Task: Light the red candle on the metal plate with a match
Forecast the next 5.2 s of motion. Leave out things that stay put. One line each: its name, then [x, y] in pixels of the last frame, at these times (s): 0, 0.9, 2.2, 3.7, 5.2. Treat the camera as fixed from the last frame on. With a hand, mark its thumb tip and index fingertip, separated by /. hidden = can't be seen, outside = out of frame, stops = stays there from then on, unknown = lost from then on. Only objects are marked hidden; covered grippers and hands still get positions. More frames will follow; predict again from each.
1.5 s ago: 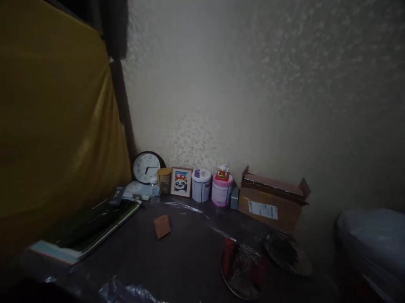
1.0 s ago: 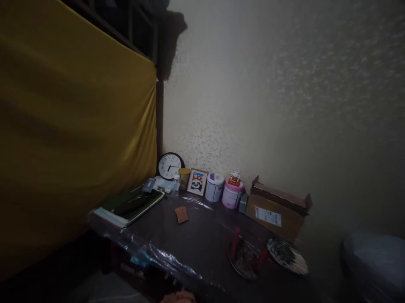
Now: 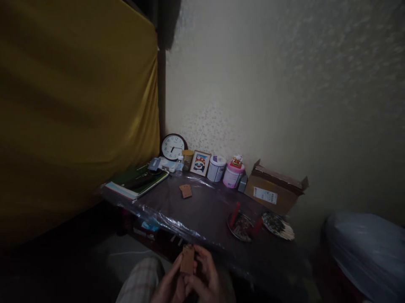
brown matchbox: [187, 260] [194, 279] [189, 287] [188, 286] [189, 257]
left hand: [185, 257]/[191, 253] [189, 269]/[199, 264] [187, 276]/[198, 282] [184, 276]/[195, 261] [183, 250]/[188, 243]

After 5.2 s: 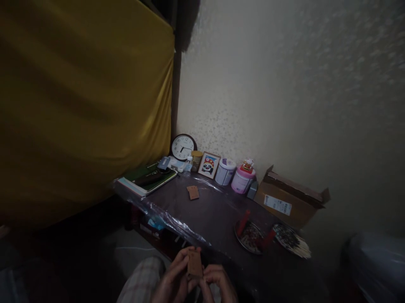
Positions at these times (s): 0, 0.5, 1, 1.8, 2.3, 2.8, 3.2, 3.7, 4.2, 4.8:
brown matchbox: [194, 265] [199, 263] [198, 263] [200, 264] [200, 263] [202, 257] [202, 258] [202, 257] [203, 254] [199, 253]
wooden matchstick: hidden hidden hidden [232, 260] [230, 258] [217, 256] [212, 257] [213, 257] [213, 251] [224, 241]
left hand: [189, 257]/[194, 249] [192, 262]/[196, 248] [194, 268]/[196, 253] [197, 273]/[200, 258] [197, 268]/[199, 259] [199, 262]/[202, 253] [198, 264]/[200, 253] [198, 265]/[200, 254] [198, 257]/[201, 251] [195, 256]/[198, 251]

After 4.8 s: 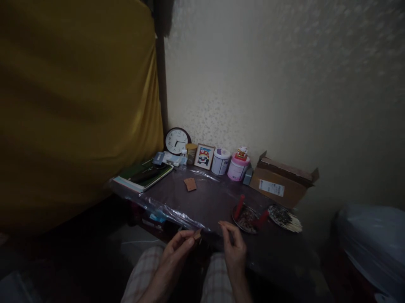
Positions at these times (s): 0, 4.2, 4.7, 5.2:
brown matchbox: [196, 237] [188, 242] stops
wooden matchstick: [221, 225] hidden [255, 203] [252, 200]
left hand: [193, 239]/[196, 235] [184, 245]/[188, 240] stops

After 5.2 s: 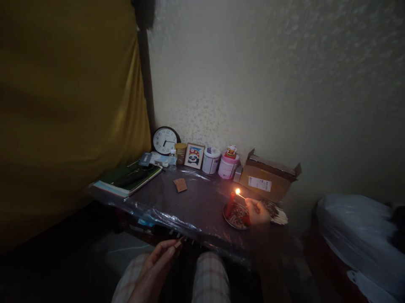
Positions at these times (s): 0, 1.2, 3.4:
right hand: [252, 197]/[250, 197] [243, 197]/[241, 198] unknown

